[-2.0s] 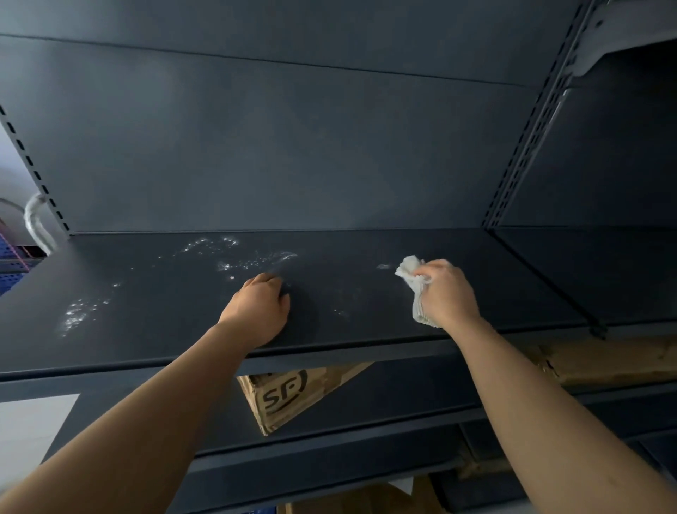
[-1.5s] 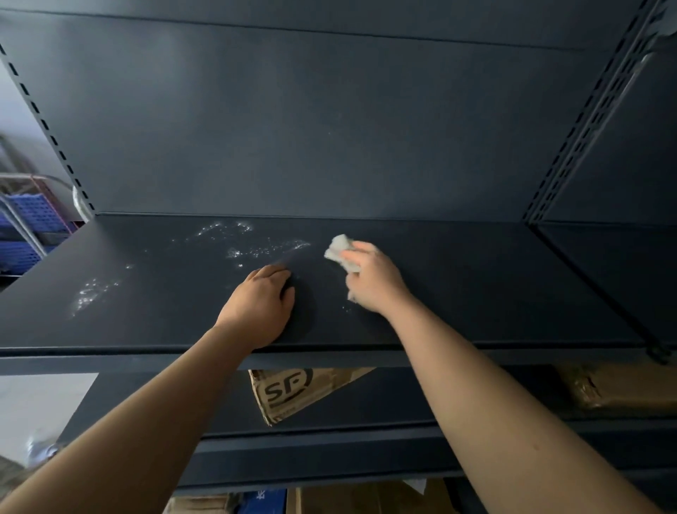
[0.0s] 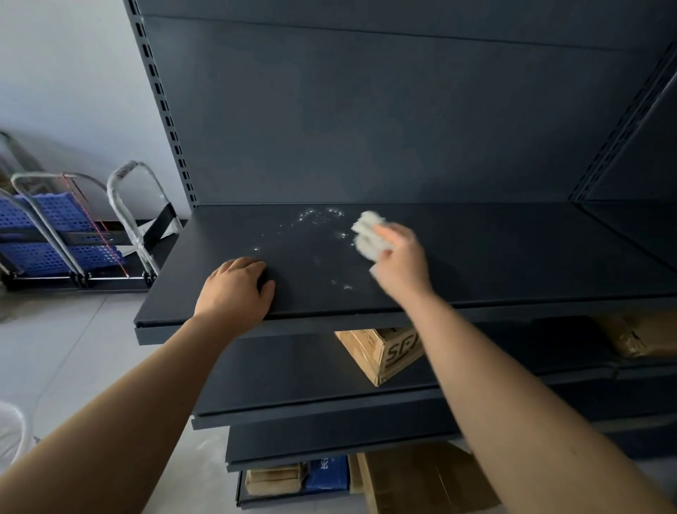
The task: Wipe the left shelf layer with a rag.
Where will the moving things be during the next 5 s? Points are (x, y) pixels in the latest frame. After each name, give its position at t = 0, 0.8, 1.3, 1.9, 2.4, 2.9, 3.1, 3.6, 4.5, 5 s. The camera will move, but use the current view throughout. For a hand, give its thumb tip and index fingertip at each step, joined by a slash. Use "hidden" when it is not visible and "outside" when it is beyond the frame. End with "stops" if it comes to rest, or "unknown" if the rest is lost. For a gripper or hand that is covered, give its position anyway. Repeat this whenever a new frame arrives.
off-white ribbed rag: (370, 237) (411, 219) (322, 201) (233, 227) (278, 229) (366, 244) (316, 254) (344, 260) (252, 232) (235, 208)
left hand: (271, 281)/(264, 266) (257, 258)/(249, 251) (243, 259)/(234, 248) (214, 264)/(210, 254) (193, 289)/(190, 281) (190, 298)/(187, 290) (189, 299)/(186, 296) (184, 302)/(184, 297) (195, 289)/(186, 283) (185, 292)/(171, 285)
right hand: (382, 257)/(373, 227) (411, 225)/(407, 211) (329, 206)/(319, 190) (255, 227)/(232, 217) (290, 246)/(276, 232) (368, 260)/(363, 244) (319, 273)/(310, 251) (335, 275)/(345, 260) (261, 243)/(248, 226) (245, 223)/(235, 212)

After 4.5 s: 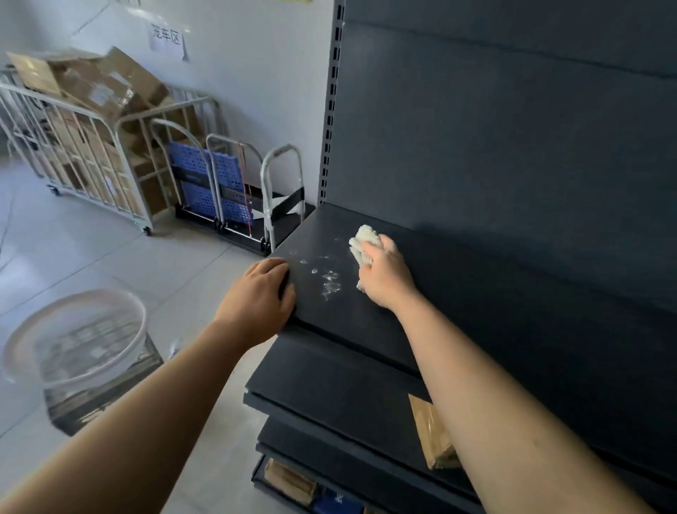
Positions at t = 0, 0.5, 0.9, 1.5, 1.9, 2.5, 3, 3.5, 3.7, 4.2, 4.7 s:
off-white ribbed rag: (364, 247) (357, 216) (333, 220) (359, 253) (327, 285) (264, 205) (291, 237) (342, 303) (299, 285) (369, 225) (308, 225)
left hand: (293, 285)/(288, 274) (284, 284)/(276, 270) (284, 285)/(276, 269) (282, 296)/(273, 285) (276, 302)/(258, 285) (278, 297)/(260, 283) (277, 300)/(260, 284) (258, 303)/(250, 304) (244, 301)/(247, 300) (256, 294)/(256, 292) (272, 285)/(276, 288)
right hand: (369, 261)/(362, 239) (361, 234)/(354, 220) (351, 222)/(337, 199) (373, 257)/(355, 232) (339, 293)/(323, 284) (290, 214)/(268, 200) (316, 236)/(285, 224) (351, 319)/(335, 309) (305, 302)/(293, 284) (371, 242)/(358, 220) (311, 240)/(299, 226)

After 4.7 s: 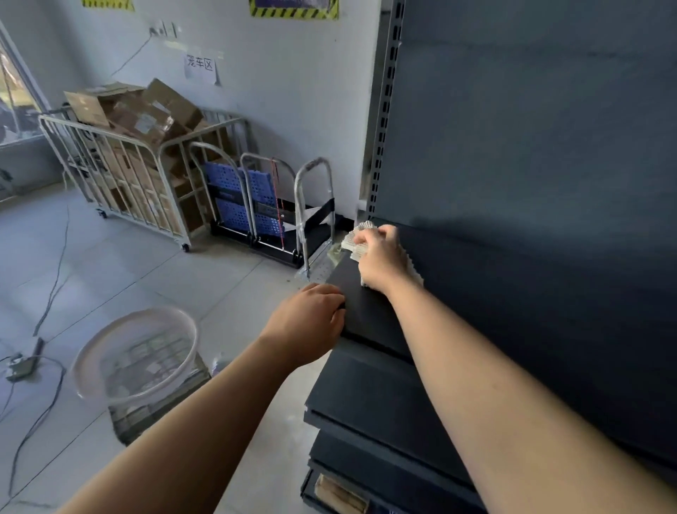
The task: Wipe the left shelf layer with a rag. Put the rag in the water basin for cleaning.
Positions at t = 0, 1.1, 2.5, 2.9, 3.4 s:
off-white ribbed rag: (365, 243) (467, 315) (625, 401) (430, 335) (308, 311)
left hand: (340, 306)/(341, 309) (339, 307)/(342, 310) (380, 385)/(390, 344) (312, 350)/(323, 314) (274, 342)/(284, 316)
right hand: (369, 257)/(355, 244) (441, 315)/(445, 300) (599, 418)/(594, 382) (412, 353)/(426, 303) (328, 331)/(301, 303)

